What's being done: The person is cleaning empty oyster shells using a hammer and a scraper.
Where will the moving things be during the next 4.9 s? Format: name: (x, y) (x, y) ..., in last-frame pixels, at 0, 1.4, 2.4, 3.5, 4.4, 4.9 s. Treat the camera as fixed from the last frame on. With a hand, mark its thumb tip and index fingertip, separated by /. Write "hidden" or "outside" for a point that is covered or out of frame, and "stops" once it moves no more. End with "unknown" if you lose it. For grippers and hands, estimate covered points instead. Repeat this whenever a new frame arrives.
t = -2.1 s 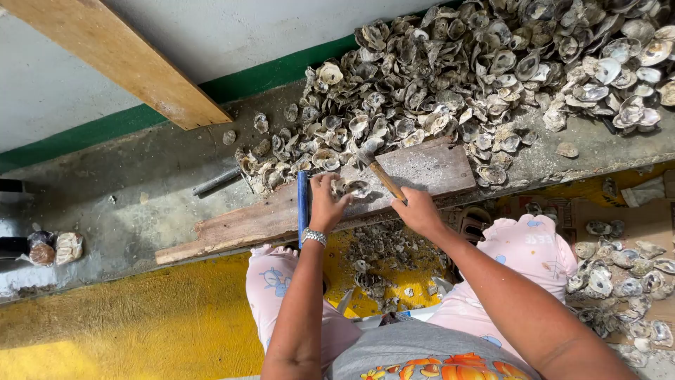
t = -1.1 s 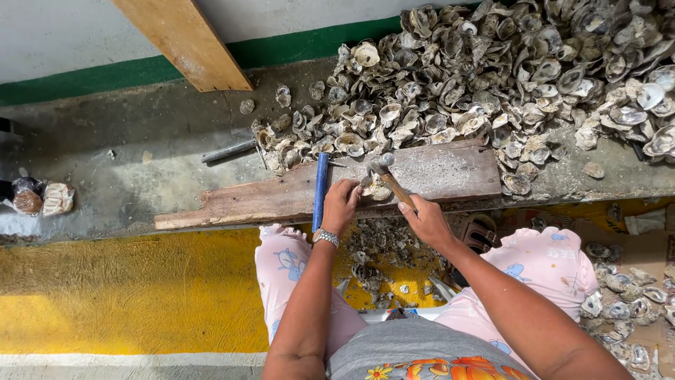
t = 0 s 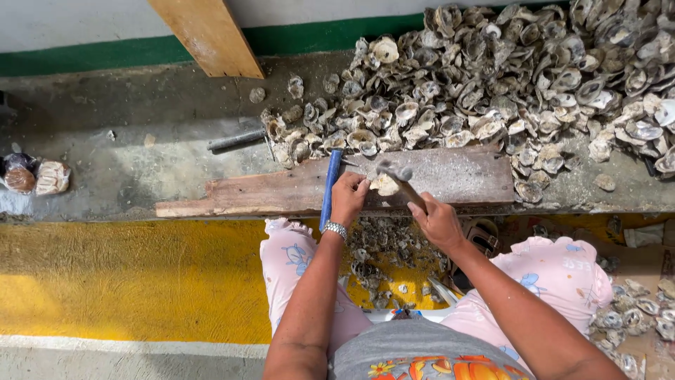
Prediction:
claw hammer with wooden handle: (409, 194) (412, 197) (427, 187) (424, 184) (428, 186) (434, 199)
blue-handled scraper: (330, 189) (330, 189) (330, 189) (327, 189) (359, 201) (357, 201)
cupped white oyster shell: (384, 185) (382, 192) (378, 186) (393, 197) stops
left hand: (367, 181)/(364, 179) (367, 180)/(365, 181) (370, 185)/(368, 171) (346, 180)/(341, 171) (361, 203)/(353, 187) (359, 202)/(355, 185)
right hand: (411, 205)/(418, 209) (415, 211)/(424, 207) (424, 202)/(425, 203) (423, 200)/(427, 204) (428, 209)/(428, 212) (428, 219)/(433, 211)

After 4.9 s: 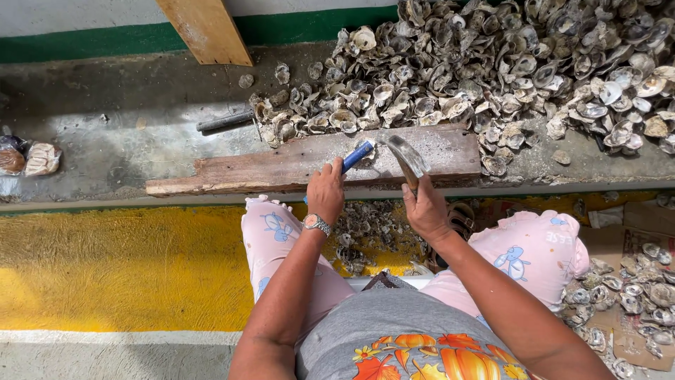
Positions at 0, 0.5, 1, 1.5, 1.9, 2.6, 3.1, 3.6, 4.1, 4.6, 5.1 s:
claw hammer with wooden handle: (410, 174) (393, 168) (428, 147) (431, 158) (431, 158) (431, 158) (429, 152) (389, 177) (377, 198) (393, 178) (393, 180)
blue-handled scraper: (340, 169) (338, 168) (327, 170) (339, 174) (306, 154) stops
cupped white oyster shell: (366, 152) (366, 152) (366, 152) (372, 165) (358, 151) (357, 165) (384, 168) stops
small oyster shell piece: hidden hidden hidden hidden hidden hidden (339, 162) (342, 162) (343, 162) (338, 162) (358, 169)
left hand: (342, 174)/(338, 158) (339, 175)/(333, 158) (330, 173)/(326, 165) (342, 180)/(337, 167) (312, 160)/(303, 146) (353, 167)/(355, 161) (336, 159)/(337, 157) (339, 162)/(336, 163) (338, 163)/(337, 164) (330, 162)/(329, 155) (355, 170)/(359, 164)
right hand: (404, 186)/(409, 181) (392, 182)/(399, 172) (426, 160)/(431, 154) (375, 156)/(378, 163) (368, 158)/(366, 160) (366, 170)/(362, 170) (417, 163)/(437, 147) (382, 184)/(381, 189) (373, 192)/(370, 203) (387, 180)/(388, 190) (386, 181)/(386, 185)

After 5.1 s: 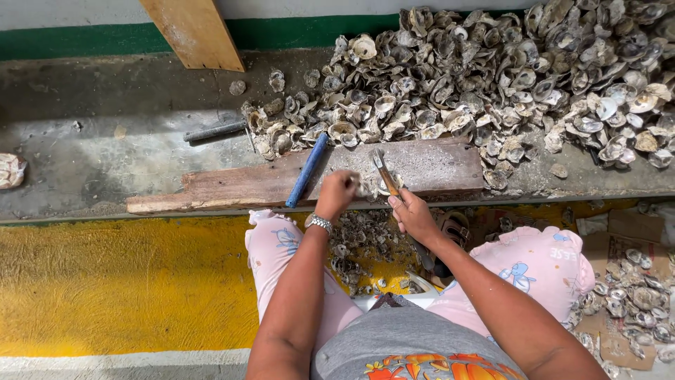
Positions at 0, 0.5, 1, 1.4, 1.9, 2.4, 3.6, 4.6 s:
claw hammer with wooden handle: (395, 194) (402, 191) (439, 227) (425, 217) (405, 188) (442, 161) (462, 183) (453, 164)
blue-handled scraper: (307, 170) (304, 169) (324, 178) (347, 190) (348, 191) (346, 190) (311, 201) (375, 195)
small oyster shell piece: (360, 184) (355, 164) (355, 164) (355, 164) (355, 164) (358, 162) (642, 234) hidden
left hand: (355, 183)/(359, 177) (328, 163)/(326, 147) (327, 180)/(323, 173) (347, 193)/(343, 185) (350, 193)/(345, 187) (344, 193)/(348, 197) (306, 196)/(316, 200) (374, 205)/(369, 200)
right hand: (391, 197)/(389, 201) (395, 194)/(395, 196) (438, 237)/(427, 238) (424, 227)/(416, 229) (405, 206)/(406, 201) (442, 172)/(448, 169) (624, 238)/(656, 222) (452, 177)/(467, 164)

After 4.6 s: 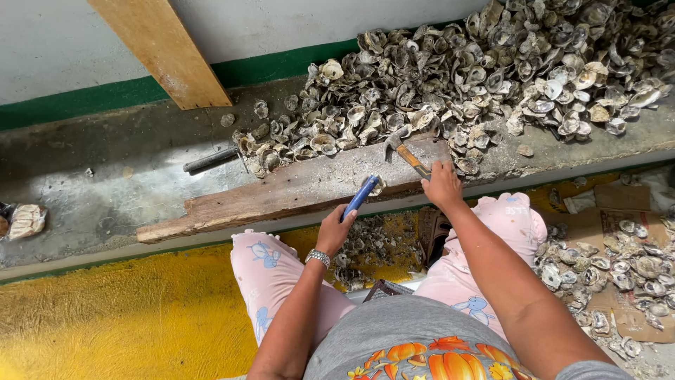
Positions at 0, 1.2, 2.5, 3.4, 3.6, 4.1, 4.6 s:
claw hammer with wooden handle: (421, 169) (409, 170) (415, 166) (385, 180) (378, 185) stops
blue-handled scraper: (354, 204) (316, 191) (301, 179) stops
cupped white oyster shell: (373, 185) (364, 173) (369, 187) (355, 186) stops
left hand: (354, 212)/(350, 210) (319, 199)/(314, 194) (362, 187)/(358, 177) (351, 188)/(348, 174) stops
right hand: (423, 181)/(435, 168) (372, 175)/(366, 162) (409, 169)/(413, 164) (380, 184)/(387, 185) (376, 190)/(379, 190) (376, 190)/(384, 190) (378, 193)/(386, 197)

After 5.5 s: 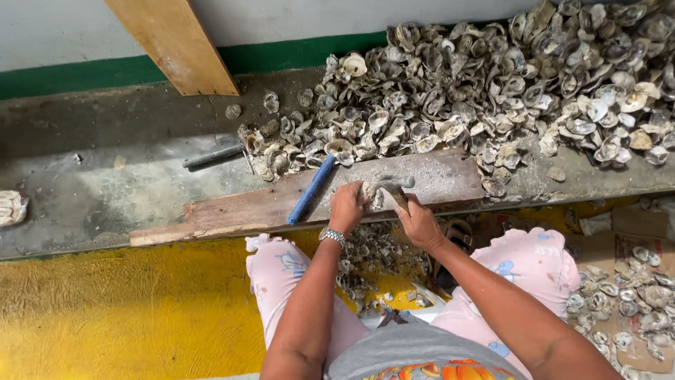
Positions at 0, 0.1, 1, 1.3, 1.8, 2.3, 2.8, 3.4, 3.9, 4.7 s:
claw hammer with wooden handle: (400, 198) (402, 192) (398, 195) (414, 186) (393, 211) (418, 261) (432, 243) (424, 237) (405, 223) (427, 188)
blue-handled scraper: (310, 189) (310, 189) (310, 189) (310, 189) (310, 189) (310, 189) (306, 180) (351, 208) (358, 213) (354, 215)
cupped white oyster shell: (371, 194) (372, 192) (372, 192) (370, 194) (363, 191) (356, 188) (365, 193) (365, 193) (365, 193) (376, 191)
left hand: (364, 197)/(363, 181) (365, 196)/(362, 182) (364, 197)/(363, 183) (356, 190)/(357, 180) (356, 234)/(361, 228) (346, 195)/(351, 191) (310, 193)/(302, 189) (349, 224)/(343, 208) (356, 228)/(350, 211) (353, 232)/(356, 218)
right hand: (398, 208)/(405, 207) (401, 200)/(405, 194) (396, 204)/(406, 205) (409, 193)/(414, 197) (387, 197)/(390, 198) (407, 251)/(408, 254) (425, 256)/(421, 242) (416, 250)/(419, 232) (408, 244)/(405, 223) (371, 211)/(377, 177)

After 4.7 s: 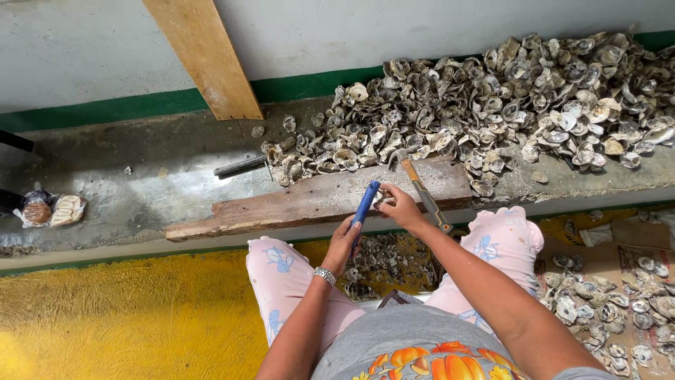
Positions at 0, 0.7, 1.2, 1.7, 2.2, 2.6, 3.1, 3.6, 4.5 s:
claw hammer with wooden handle: (422, 191) (422, 191) (422, 191) (402, 199) (378, 216) (378, 208) (434, 187) (434, 180) (434, 180)
blue-handled scraper: (361, 212) (343, 213) (336, 212) (337, 215) (335, 213) (337, 213) (333, 212) (297, 194) (326, 187)
cupped white oyster shell: (381, 197) (556, 222) hidden hidden hidden hidden hidden hidden hidden
left hand: (359, 225)/(362, 216) (345, 222)/(343, 212) (330, 225)/(331, 207) (331, 227)/(329, 217) (331, 225)/(329, 223) (333, 226)/(332, 224) (345, 222)/(336, 223) (302, 196)/(308, 197) (328, 194)/(329, 193)
right hand: (375, 210)/(381, 183) (560, 231)/(553, 207) (472, 212)/(470, 204) (408, 215)/(403, 217) (388, 233)/(386, 237) (387, 231)/(382, 235) (436, 205)/(444, 198) (385, 178)/(387, 168) (388, 187)/(387, 179)

